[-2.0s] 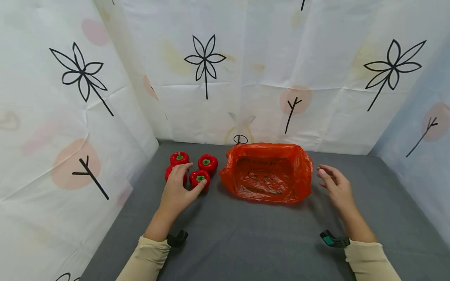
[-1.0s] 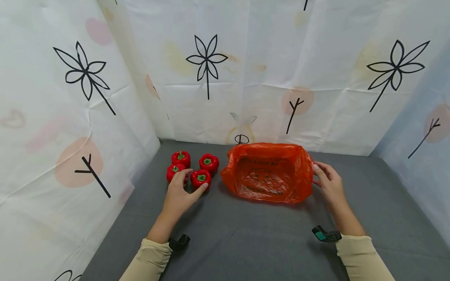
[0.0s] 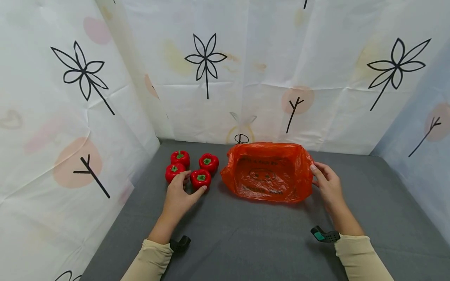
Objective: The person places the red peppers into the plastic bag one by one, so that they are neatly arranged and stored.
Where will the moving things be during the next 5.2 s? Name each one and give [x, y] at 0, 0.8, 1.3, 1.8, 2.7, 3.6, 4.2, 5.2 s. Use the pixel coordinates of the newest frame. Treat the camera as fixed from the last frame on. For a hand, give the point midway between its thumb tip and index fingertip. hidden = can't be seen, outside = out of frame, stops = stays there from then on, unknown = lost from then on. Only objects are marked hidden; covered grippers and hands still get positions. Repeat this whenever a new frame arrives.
red bell pepper: [201, 180] [201, 180] [201, 180] [201, 180] [201, 181] [204, 182] [215, 184] [239, 186]
left hand: [197, 181] [196, 182] [198, 182] [200, 182] [201, 182] [204, 183] [217, 185] [240, 189]

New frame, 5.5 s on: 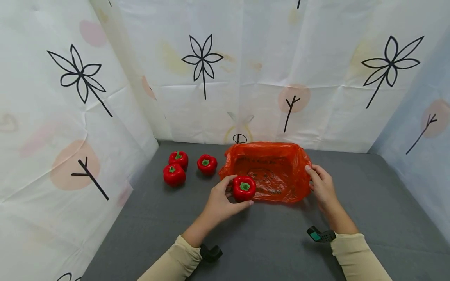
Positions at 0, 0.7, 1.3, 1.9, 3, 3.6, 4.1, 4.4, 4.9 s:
red bell pepper: [244, 188] [258, 187] [265, 179] [269, 173] [273, 166] stops
left hand: [245, 190] [259, 187] [267, 180] [271, 173] [275, 165] [276, 166] [275, 168] [272, 169] [266, 177]

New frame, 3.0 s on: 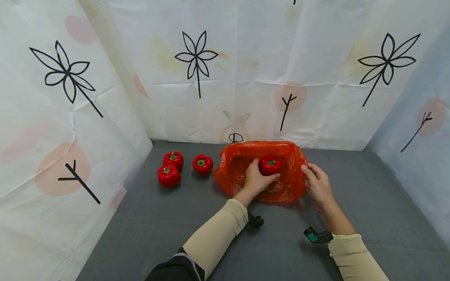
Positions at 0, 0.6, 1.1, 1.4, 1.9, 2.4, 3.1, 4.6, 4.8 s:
left hand: [272, 165] [273, 166] [272, 168] [269, 169] [262, 178] [255, 184] [232, 169] [179, 155] [176, 156]

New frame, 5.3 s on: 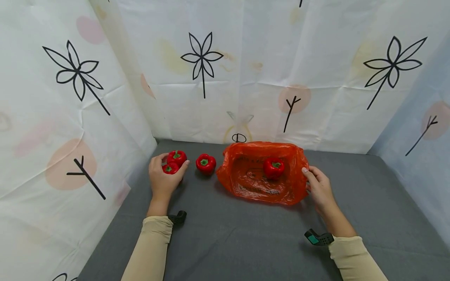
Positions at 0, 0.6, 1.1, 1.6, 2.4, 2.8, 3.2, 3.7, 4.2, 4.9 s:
red bell pepper: [172, 173] [172, 173] [172, 173] [171, 173] [171, 173] [170, 173] [170, 170] [171, 167] [177, 166] [183, 166]
left hand: [176, 159] [173, 160] [171, 164] [173, 169] [173, 173] [173, 172] [173, 169] [174, 165] [180, 164] [186, 164]

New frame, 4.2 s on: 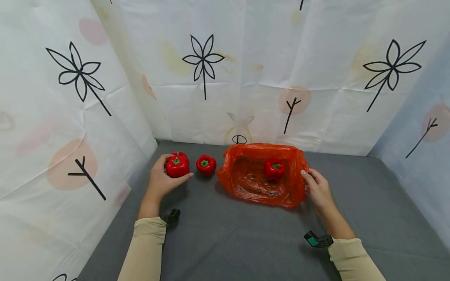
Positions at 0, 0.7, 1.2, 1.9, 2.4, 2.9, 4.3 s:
red bell pepper: [177, 166] [183, 166] [189, 167] [197, 168] [204, 168] [217, 167] [254, 172]
left hand: [180, 165] [187, 164] [193, 166] [202, 167] [209, 168] [222, 166] [259, 172]

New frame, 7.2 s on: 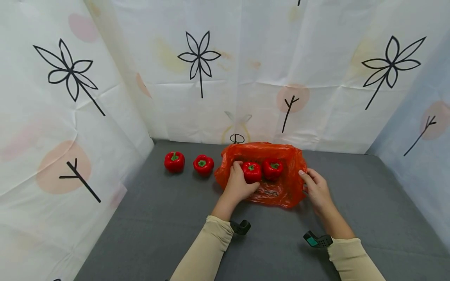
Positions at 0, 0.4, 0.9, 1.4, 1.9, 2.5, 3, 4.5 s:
left hand: [250, 173] [250, 172] [249, 168] [250, 166] [250, 166] [253, 171] [254, 166] [216, 148]

